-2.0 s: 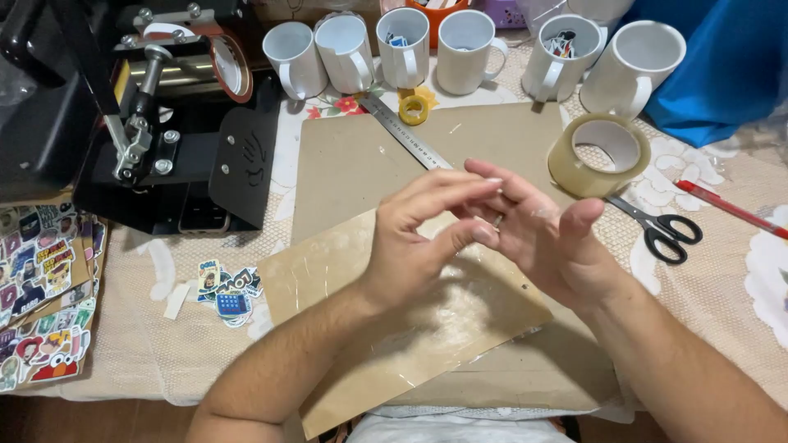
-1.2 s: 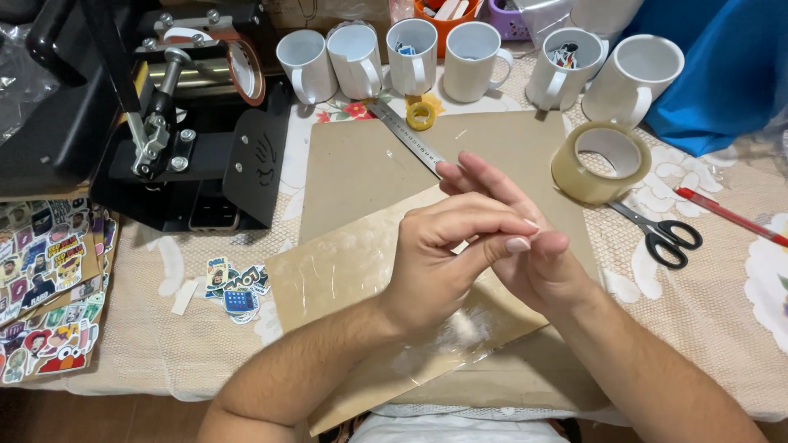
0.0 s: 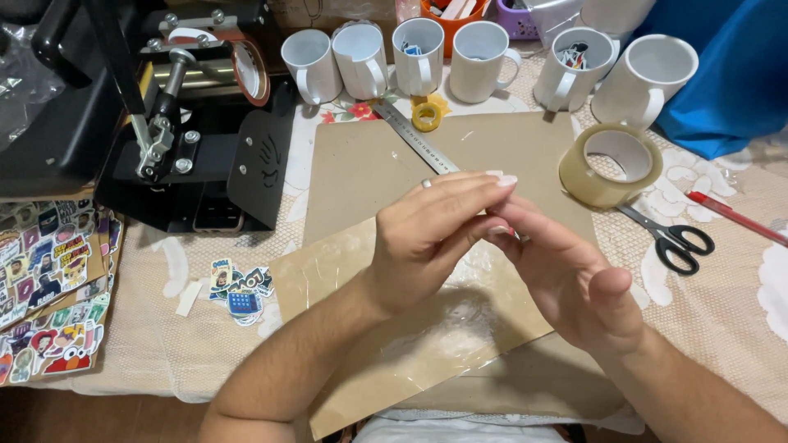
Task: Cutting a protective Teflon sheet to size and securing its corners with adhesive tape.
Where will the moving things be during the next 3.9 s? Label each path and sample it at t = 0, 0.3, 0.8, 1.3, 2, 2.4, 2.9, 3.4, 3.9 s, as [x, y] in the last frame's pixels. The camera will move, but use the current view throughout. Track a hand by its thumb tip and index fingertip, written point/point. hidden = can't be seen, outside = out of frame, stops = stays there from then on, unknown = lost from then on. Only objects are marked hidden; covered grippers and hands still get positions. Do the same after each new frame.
left hand: [496, 220]/[504, 191] [479, 218]/[499, 214] [492, 225]/[505, 209] [483, 226]/[481, 229] [465, 238]/[471, 228] [465, 242]/[477, 229] [470, 254]/[471, 237] [471, 269]/[488, 252] [485, 251]/[503, 254]
right hand: [623, 276]/[500, 211] [668, 250]/[505, 213] [653, 283]/[500, 230] [589, 240]/[530, 193] [487, 224]/[477, 229] [476, 229]/[467, 224] [473, 246]/[468, 237] [473, 272]/[478, 257] [482, 255]/[494, 248]

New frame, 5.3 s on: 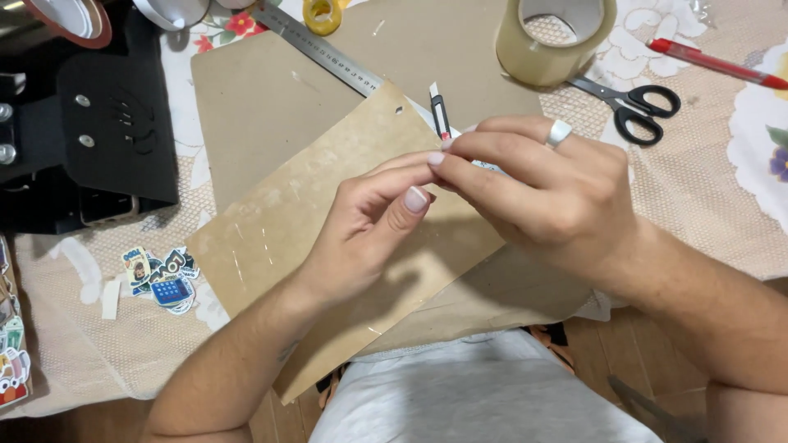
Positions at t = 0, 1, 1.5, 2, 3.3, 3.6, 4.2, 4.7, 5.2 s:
glossy brown Teflon sheet: [345, 236] [345, 236] [345, 236] [359, 252] [335, 268] [256, 154] hidden outside [164, 26]
black-handled scissors: [613, 98] [613, 98] [614, 101] hidden [424, 86] [457, 18] outside outside outside
left hand: [422, 193]/[458, 164] [388, 173]/[348, 104] [380, 128]/[353, 87] [378, 118]/[369, 106] [372, 127]/[375, 125] [358, 185]/[332, 177] [265, 196]/[280, 174] [297, 181]/[336, 166] [332, 203]/[330, 196]
right hand: [473, 170]/[440, 161] [585, 121]/[584, 116] [658, 121]/[628, 80] unknown

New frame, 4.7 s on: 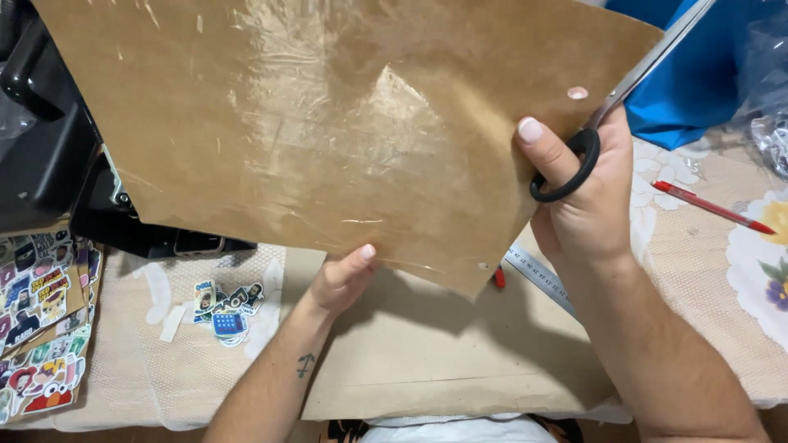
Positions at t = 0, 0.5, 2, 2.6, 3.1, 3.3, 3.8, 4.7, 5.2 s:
glossy brown Teflon sheet: [326, 129] [344, 144] [263, 180] [271, 191] [269, 189] [270, 189] [263, 191] [257, 184] [258, 185]
black-handled scissors: [600, 119] [601, 129] [466, 282] [461, 284] stops
left hand: [370, 250]/[400, 243] [388, 272]/[385, 266] [358, 262]/[355, 244] [359, 259]/[374, 271] stops
right hand: [526, 129]/[569, 95] [516, 137]/[578, 90] [441, 310]/[449, 294] [440, 309]/[447, 291] [435, 308]/[445, 292] [433, 309]/[444, 293] [431, 315]/[441, 291] [430, 311]/[444, 294] [432, 321]/[444, 298]

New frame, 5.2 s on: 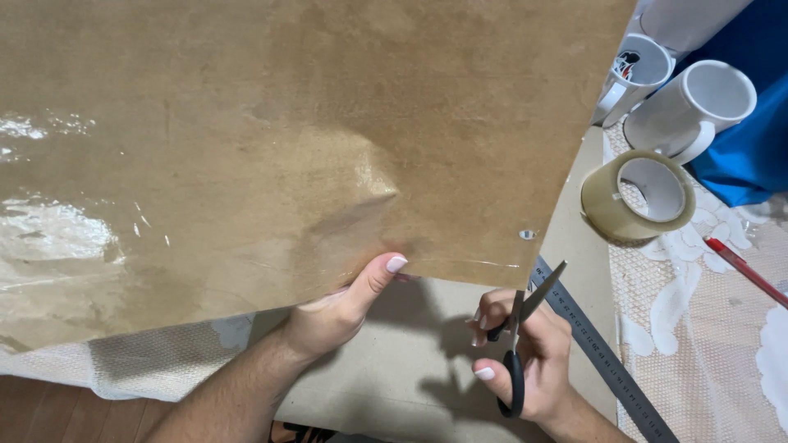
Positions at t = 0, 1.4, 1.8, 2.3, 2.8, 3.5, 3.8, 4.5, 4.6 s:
glossy brown Teflon sheet: [281, 129] [277, 126] [283, 126] [321, 142] [323, 145] [331, 142] [338, 146] [303, 146] [302, 148]
black-handled scissors: [515, 327] [518, 311] [528, 327] [541, 334] [541, 334] [541, 337] [557, 336] [583, 308] [576, 318]
left hand: [398, 261]/[404, 276] [398, 262]/[407, 284] [400, 267]/[409, 288] [417, 290]/[426, 302] [418, 294]/[425, 314] [421, 298]/[430, 316] [425, 305]/[435, 315] [411, 293]/[423, 294] [413, 294]/[428, 301]
right hand: [478, 363]/[486, 330] [468, 340]/[494, 339] [485, 346]/[495, 336] [500, 338]/[505, 340] [498, 329]/[502, 328] [500, 336]/[505, 338] [510, 340]/[511, 345] [527, 324]/[526, 318] [525, 323]/[531, 317]

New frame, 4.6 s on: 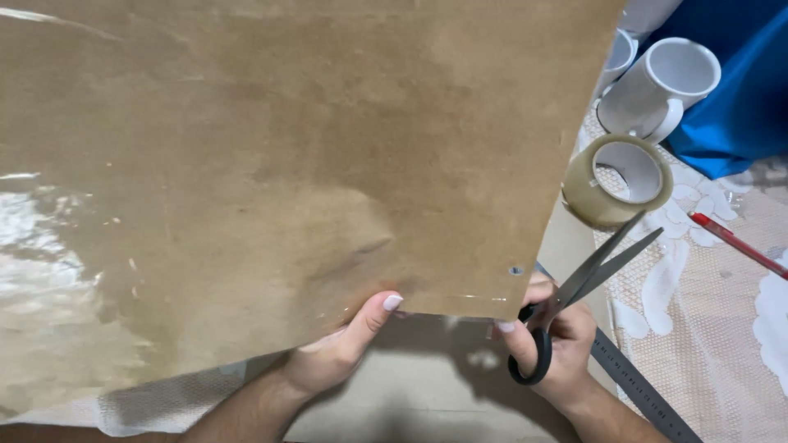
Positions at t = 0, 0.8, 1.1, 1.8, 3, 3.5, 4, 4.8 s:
glossy brown Teflon sheet: [271, 170] [262, 146] [275, 158] [280, 163] [287, 166] [287, 163] [289, 166] [439, 180]
black-handled scissors: [554, 305] [561, 306] [561, 294] [573, 270] [595, 251] [598, 246] [623, 244] outside
left hand: [393, 298]/[411, 303] [391, 307]/[393, 277] [400, 313]/[402, 283] [402, 312]/[407, 290] [406, 314]/[415, 320] [406, 314]/[413, 310] [408, 314]/[414, 307] [426, 324]/[430, 314]
right hand: [505, 315]/[512, 309] [495, 322]/[515, 298] [488, 331]/[519, 300] [495, 299]/[525, 296] [523, 271]/[542, 276] [526, 263]/[556, 288] [560, 248]/[563, 260] [770, 171]/outside

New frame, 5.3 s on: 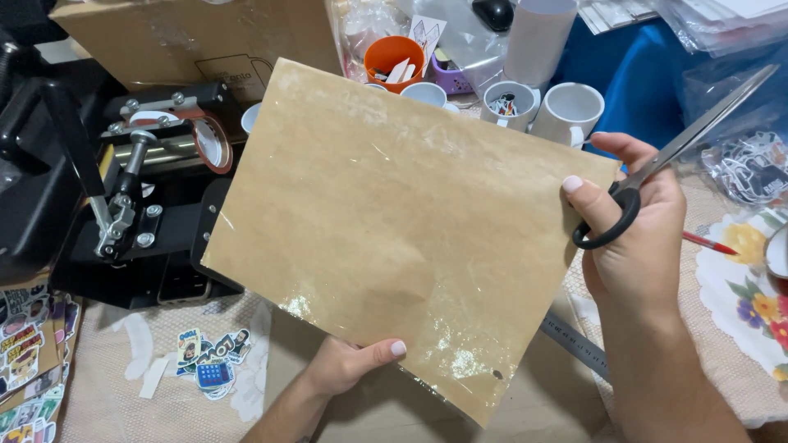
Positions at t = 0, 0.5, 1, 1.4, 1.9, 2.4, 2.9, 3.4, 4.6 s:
glossy brown Teflon sheet: [394, 240] [398, 214] [372, 165] [353, 145] [342, 230] [295, 164] [321, 187] [319, 224] [328, 228]
black-handled scissors: [640, 180] [670, 228] [637, 208] [654, 222] [384, 111] [521, 145] [562, 190] [508, 221] [516, 224]
left hand: [400, 345]/[404, 313] [393, 325]/[397, 305] [334, 273]/[331, 263] [239, 190]/[235, 179] [318, 167]/[325, 165] [297, 260]/[191, 230] [299, 286]/[278, 243] [304, 318]/[277, 273] [306, 326]/[284, 283]
right hand: [572, 181]/[599, 141] [607, 215]/[656, 176] [592, 200]/[631, 165] [604, 153]/[615, 96] [414, 166]/[391, 143] [455, 183]/[474, 144] [505, 204]/[517, 183] [496, 248]/[501, 249] [533, 248]/[530, 244]

